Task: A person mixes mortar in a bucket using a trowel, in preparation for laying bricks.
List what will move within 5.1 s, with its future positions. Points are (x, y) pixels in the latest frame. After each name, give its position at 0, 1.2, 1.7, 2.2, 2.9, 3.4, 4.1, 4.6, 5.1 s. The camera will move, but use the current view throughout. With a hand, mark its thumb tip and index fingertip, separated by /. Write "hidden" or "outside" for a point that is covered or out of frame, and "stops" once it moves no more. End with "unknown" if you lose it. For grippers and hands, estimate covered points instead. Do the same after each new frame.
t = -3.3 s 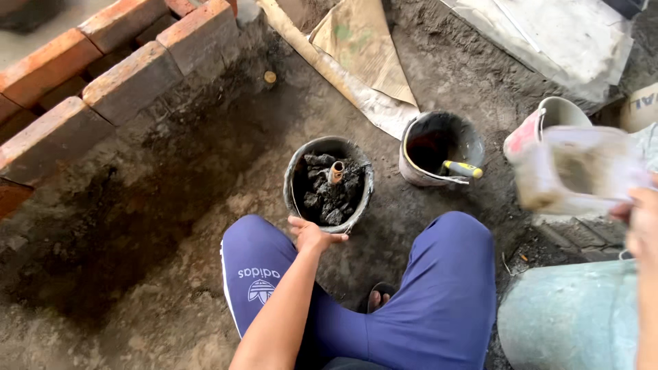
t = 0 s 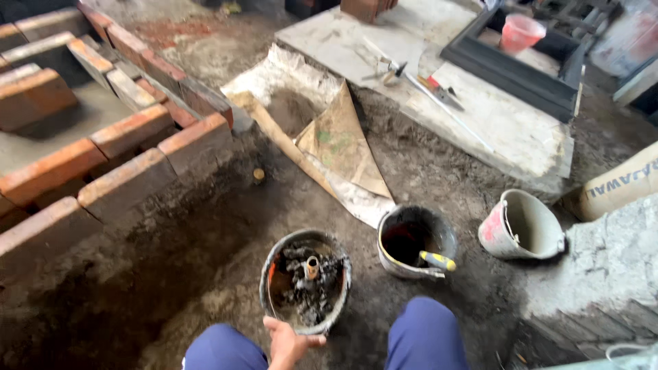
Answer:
trowel with hollow orange handle: (311, 276) (318, 267) (330, 262) (321, 267) (339, 263) (319, 225) (314, 261) (331, 257) (315, 252)
left hand: (325, 338)/(263, 320) (327, 341)/(269, 325) (324, 333)/(263, 315) (294, 300)/(268, 319) (334, 336)/(274, 324) (333, 337)/(280, 321) (330, 338)/(273, 315) (320, 345)/(258, 329) unknown
right hand: (617, 300)/(621, 300) (314, 246)/(319, 258) (329, 238)/(337, 254) (319, 243)/(323, 258) (348, 243)/(350, 255) (324, 218)/(322, 229) (308, 244)/(317, 255) (327, 242)/(336, 254) (310, 232)/(316, 247)

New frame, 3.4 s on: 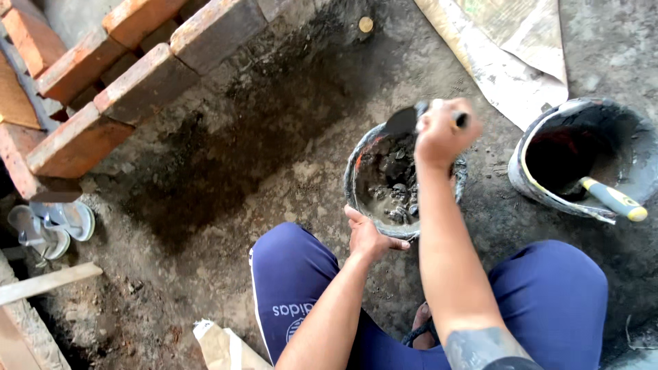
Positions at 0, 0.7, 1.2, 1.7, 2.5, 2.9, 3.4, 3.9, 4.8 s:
trowel with hollow orange handle: (426, 116) (408, 160) (426, 166) (404, 155) (413, 168) (426, 167) (430, 167) (411, 147) (428, 164)
left hand: (412, 249)/(358, 214) (408, 244)/(353, 205) (397, 242)/(338, 210) unknown
right hand: (436, 107)/(429, 123) (406, 138)/(414, 155) (432, 143)/(440, 162) (411, 125)/(415, 148) (416, 148)/(424, 161) (422, 142)/(435, 141) (439, 134)/(434, 148) (418, 127)/(413, 138) (408, 133)/(424, 139)

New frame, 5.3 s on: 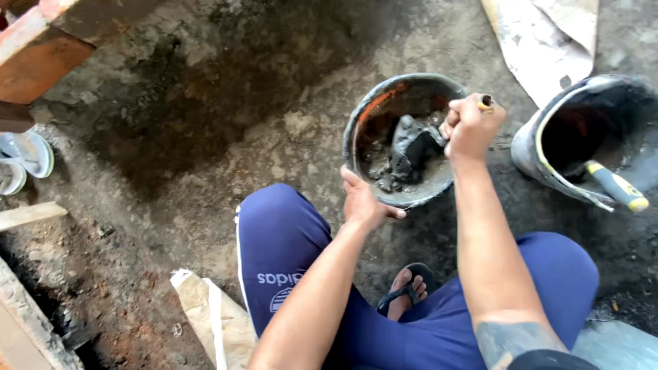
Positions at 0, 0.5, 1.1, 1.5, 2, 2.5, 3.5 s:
dark mortar mixing bucket: (407, 141) (401, 129) (398, 133) (402, 133) (400, 137) (407, 144) (393, 140)
trowel with hollow orange handle: (440, 134) (425, 110) (419, 141) (481, 143) (453, 88) (410, 136) (395, 139)
left hand: (405, 217)/(338, 170) (401, 210)/(334, 164) (346, 173)/(335, 181) (401, 208)/(331, 165) (400, 208)/(334, 164) (407, 223)/(348, 177) (393, 207)/(340, 161)
right hand: (460, 104)/(471, 109) (444, 79)/(443, 93) (419, 102)/(422, 119) (480, 111)/(492, 128) (460, 69)/(462, 92) (418, 100)/(415, 113) (414, 120)/(422, 95)

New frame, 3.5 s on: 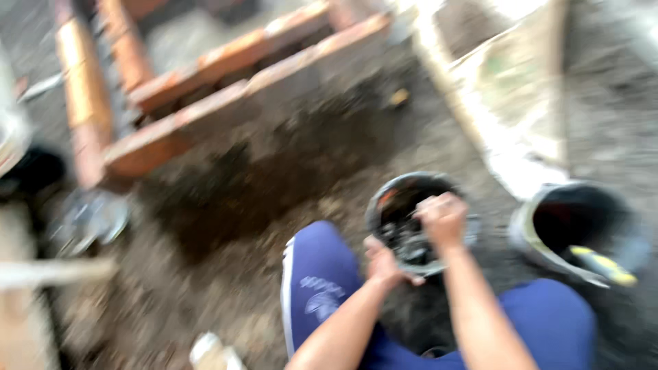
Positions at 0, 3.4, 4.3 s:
dark mortar mixing bucket: (419, 223) (433, 218) (439, 218)
trowel with hollow orange handle: (422, 221) (446, 215) (446, 215)
translucent plastic water scoop: hidden outside (539, 201)
left hand: (423, 281)/(373, 240) (397, 242)/(383, 244) (447, 284)/(389, 239)
right hand: (435, 208)/(441, 189) outside (539, 230)/(563, 227)

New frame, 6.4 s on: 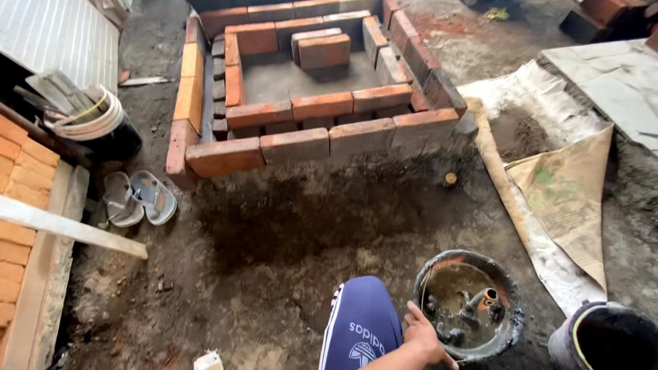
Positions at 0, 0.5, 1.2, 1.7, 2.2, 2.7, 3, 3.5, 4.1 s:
dark mortar mixing bucket: (468, 305) (466, 290) (469, 285) (469, 282) (466, 288) (468, 286) (468, 285) (468, 283) (464, 291)
trowel with hollow orange handle: (477, 304) (477, 304) (502, 260) (472, 274) (475, 275) (515, 303) (495, 282) (488, 280) (486, 296)
left hand: (452, 356)/(405, 302) (460, 360)/(406, 292) (464, 355)/(410, 291) (462, 355)/(409, 288) (465, 361)/(413, 293) (464, 354)/(408, 291) (464, 358)/(410, 293) (459, 358)/(411, 292) (463, 362)/(414, 293)

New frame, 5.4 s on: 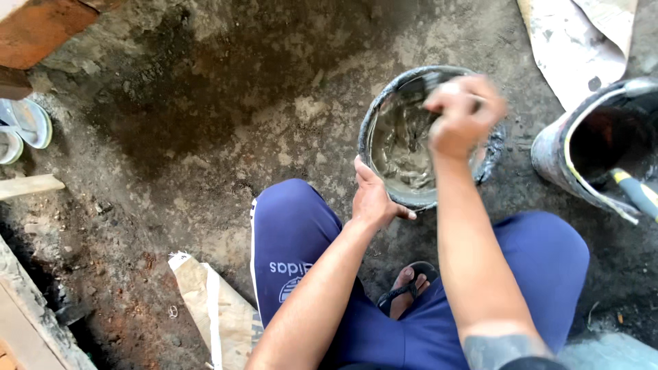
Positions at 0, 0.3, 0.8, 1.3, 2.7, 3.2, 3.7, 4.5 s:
trowel with hollow orange handle: (442, 101) (400, 144) (433, 142) (454, 154) (460, 145) (446, 117) (448, 132) (427, 88)
right hand: (454, 88)/(454, 107) (395, 123)/(398, 135) (425, 137)/(436, 140) (490, 116)/(482, 138) (494, 99)/(511, 121) (464, 96)/(463, 118) (482, 108)/(460, 126) (442, 72)/(429, 98)

